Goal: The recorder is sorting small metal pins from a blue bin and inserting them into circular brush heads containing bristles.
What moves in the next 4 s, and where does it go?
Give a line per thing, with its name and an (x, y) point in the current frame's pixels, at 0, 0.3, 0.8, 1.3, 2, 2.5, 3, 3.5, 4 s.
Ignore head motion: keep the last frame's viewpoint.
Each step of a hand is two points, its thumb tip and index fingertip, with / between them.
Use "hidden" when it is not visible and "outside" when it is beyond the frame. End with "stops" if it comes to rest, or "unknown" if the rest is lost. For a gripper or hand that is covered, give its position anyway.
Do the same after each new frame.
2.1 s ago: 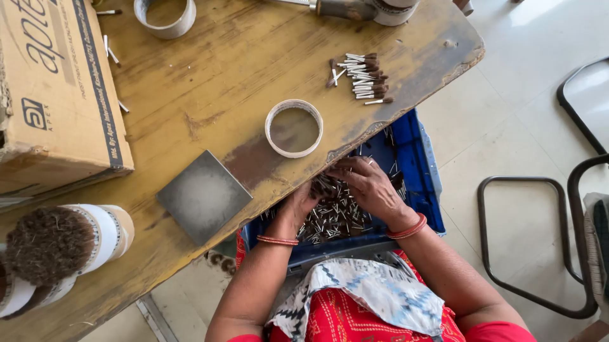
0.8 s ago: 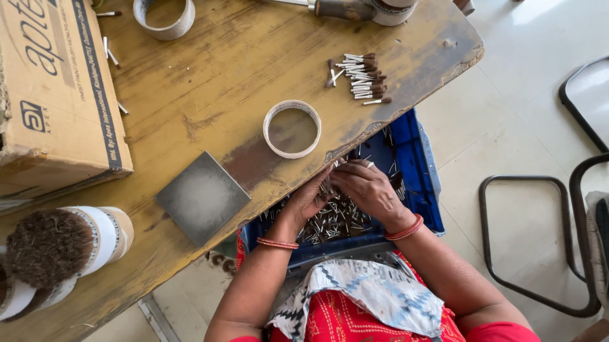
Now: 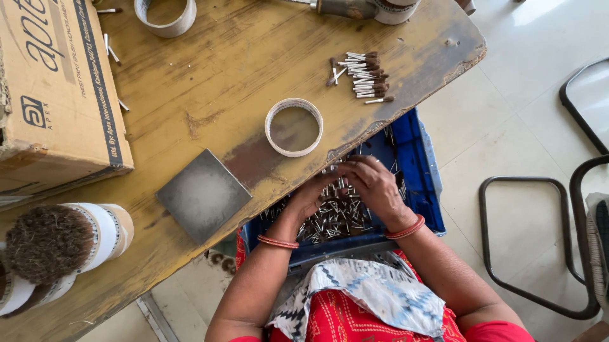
bundle of brown bristle tufts with metal pins: (331, 175) (330, 188) (331, 172) (333, 173) (328, 181) (330, 175) (330, 173) (330, 172) (331, 178)
left hand: (338, 174)/(340, 165) (335, 175)/(336, 164) (339, 179)/(339, 165) (340, 174)/(339, 163) (345, 188)/(347, 168) (342, 184)/(340, 165) (341, 178)/(340, 163) (340, 179)/(336, 162) (331, 164)/(338, 155)
right hand: (348, 175)/(341, 164) (325, 201)/(331, 157) (340, 184)/(332, 174) (345, 168)/(345, 158) (323, 207)/(325, 157) (332, 194)/(333, 153) (344, 176)/(338, 167) (332, 185)/(324, 174) (347, 172)/(343, 164)

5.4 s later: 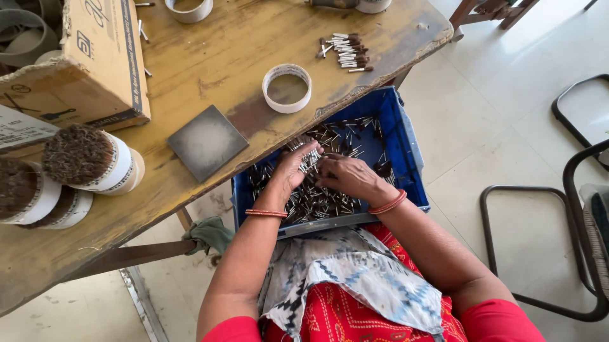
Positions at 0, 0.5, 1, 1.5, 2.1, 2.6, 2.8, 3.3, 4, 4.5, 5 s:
bundle of brown bristle tufts with metal pins: (307, 157) (320, 153) (319, 147) (309, 149) (321, 152) (327, 152) (320, 141) (314, 148) (328, 151) (325, 161) (324, 142)
left hand: (314, 143)/(313, 142) (334, 152)/(333, 150) (335, 153)/(342, 159) (319, 140)/(324, 143) (333, 148)/(334, 140) (343, 162)/(347, 149) (339, 152)/(338, 138) (319, 139)/(322, 136) (338, 150)/(342, 141) (338, 159)/(341, 146) (337, 156)/(320, 131)
right hand: (318, 184)/(325, 173) (332, 236)/(335, 237) (317, 181)/(321, 180) (326, 173)/(312, 165) (323, 178)/(322, 150) (325, 177)/(316, 131) (333, 157)/(333, 127) (329, 167)/(319, 161) (341, 139)/(341, 135) (319, 186)/(307, 135) (323, 159)/(317, 141)

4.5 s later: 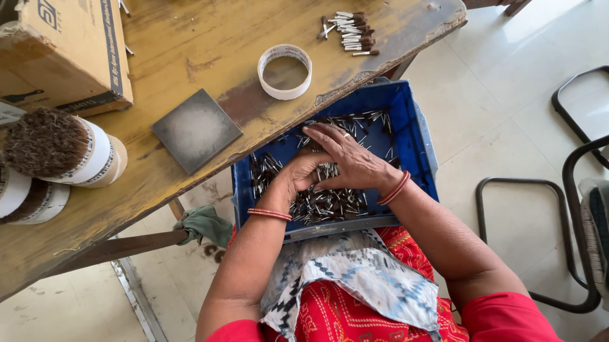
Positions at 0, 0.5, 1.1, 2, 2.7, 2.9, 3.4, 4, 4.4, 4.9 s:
bundle of brown bristle tufts with metal pins: (322, 160) (321, 140) (322, 140) (315, 139) (314, 144) (326, 151) (318, 145) (313, 144) (320, 145) (316, 141)
left hand: (335, 158)/(339, 144) (334, 153)/(317, 127) (335, 155)/(321, 124) (333, 142)/(329, 135) (324, 139)/(327, 136) (343, 158)/(345, 146) (331, 150)/(330, 137) (320, 133)/(323, 131) (336, 144)/(334, 132) (330, 144)/(324, 133)
right hand: (316, 185)/(304, 131) (320, 157)/(314, 138) (330, 153)/(320, 145) (332, 145)/(331, 132) (324, 165)/(319, 135) (321, 176)/(316, 124) (328, 152)/(318, 142) (334, 149)/(326, 139) (341, 140)/(331, 130) (332, 149)/(336, 140)

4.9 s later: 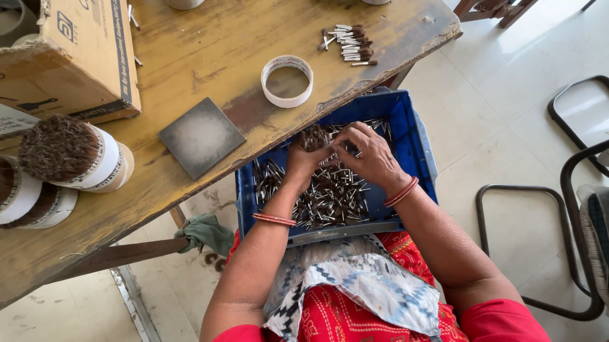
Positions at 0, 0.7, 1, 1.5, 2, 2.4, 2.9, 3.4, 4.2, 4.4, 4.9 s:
bundle of brown bristle tufts with metal pins: (318, 144) (328, 147) (329, 141) (323, 149) (324, 148) (326, 152) (316, 156) (315, 157) (318, 149) (314, 150) (320, 161)
left hand: (332, 147)/(326, 136) (342, 158)/(336, 145) (343, 151)/(342, 141) (331, 145)/(334, 144) (328, 162)/(332, 152) (332, 163)/(328, 155) (328, 153)/(326, 149) (323, 145)/(329, 145) (327, 162)/(320, 150) (326, 150)/(320, 140) (338, 174)/(343, 161)
right hand: (334, 152)/(338, 143) (339, 153)/(341, 139) (348, 149)/(346, 139) (337, 166)/(336, 141) (327, 175)/(320, 158) (328, 170)/(324, 157) (332, 157)/(331, 147) (335, 150)/(335, 141) (323, 166)/(316, 155) (329, 163)/(326, 154) (321, 186)/(310, 140)

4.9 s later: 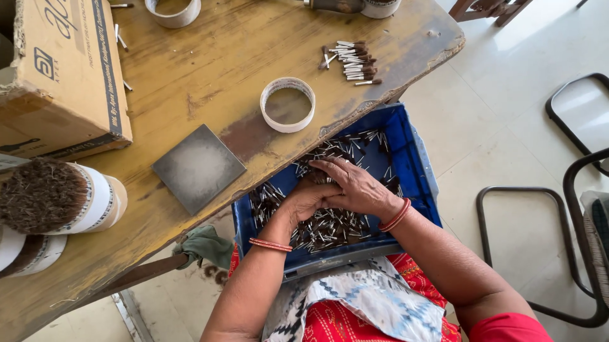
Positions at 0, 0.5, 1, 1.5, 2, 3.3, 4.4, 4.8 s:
left hand: (339, 189)/(343, 175) (339, 180)/(329, 158) (340, 183)/(317, 138) (336, 173)/(336, 160) (335, 183)/(336, 166) (338, 186)/(338, 170) (329, 180)/(313, 139) (333, 180)/(314, 139)
right hand: (322, 206)/(310, 159) (325, 190)/(319, 150) (329, 173)/(324, 165) (342, 156)/(340, 150) (318, 204)/(310, 158) (320, 199)/(307, 160) (321, 179)/(315, 166) (331, 164)/(327, 157)

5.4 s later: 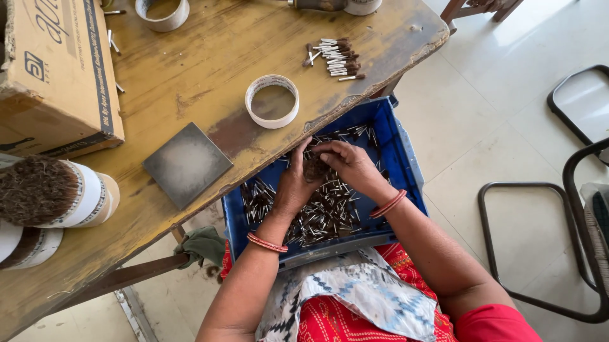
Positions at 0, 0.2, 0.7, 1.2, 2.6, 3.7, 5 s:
bundle of brown bristle tufts with metal pins: (316, 164) (320, 167) (301, 164) (303, 166) (331, 161) (247, 88) (247, 88)
left hand: (325, 176)/(306, 135) (328, 178)/(315, 136) (315, 162)/(314, 155) (328, 180)/(320, 157) (309, 180)/(312, 177) (328, 234)/(324, 229) (278, 155)/(266, 147)
right hand: (323, 157)/(316, 149) (323, 161)/(317, 155) (326, 153)/(326, 145) (308, 199)/(288, 165) (324, 159)/(318, 146) (222, 102)/(209, 41) (291, 177)/(281, 170)

